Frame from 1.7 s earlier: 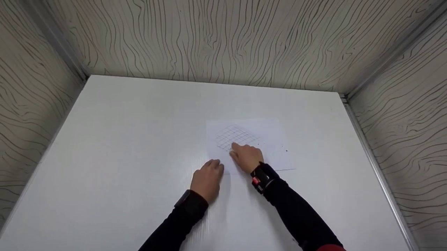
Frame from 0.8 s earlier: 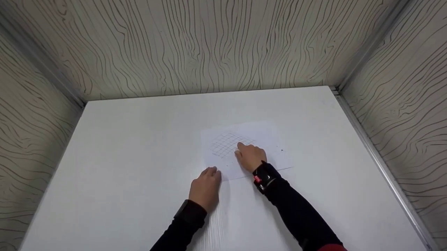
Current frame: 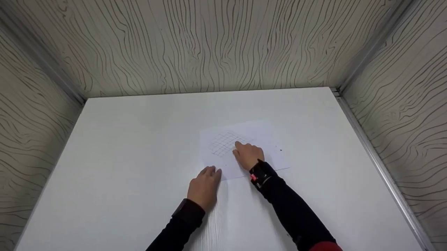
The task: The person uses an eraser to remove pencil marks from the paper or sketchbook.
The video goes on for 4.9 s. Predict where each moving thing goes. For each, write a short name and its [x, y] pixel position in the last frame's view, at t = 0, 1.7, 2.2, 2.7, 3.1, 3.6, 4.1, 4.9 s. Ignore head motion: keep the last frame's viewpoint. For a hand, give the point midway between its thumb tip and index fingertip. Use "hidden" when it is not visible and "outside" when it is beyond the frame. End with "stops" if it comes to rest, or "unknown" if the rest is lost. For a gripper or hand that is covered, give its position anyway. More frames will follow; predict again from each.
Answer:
small white eraser: [235, 149] [246, 144] [241, 146] [237, 150] [250, 142] [241, 146] [238, 147] [256, 138]
right hand: [246, 155] [252, 153] [249, 155] [246, 157] [254, 152] [248, 154] [248, 154] [262, 148]

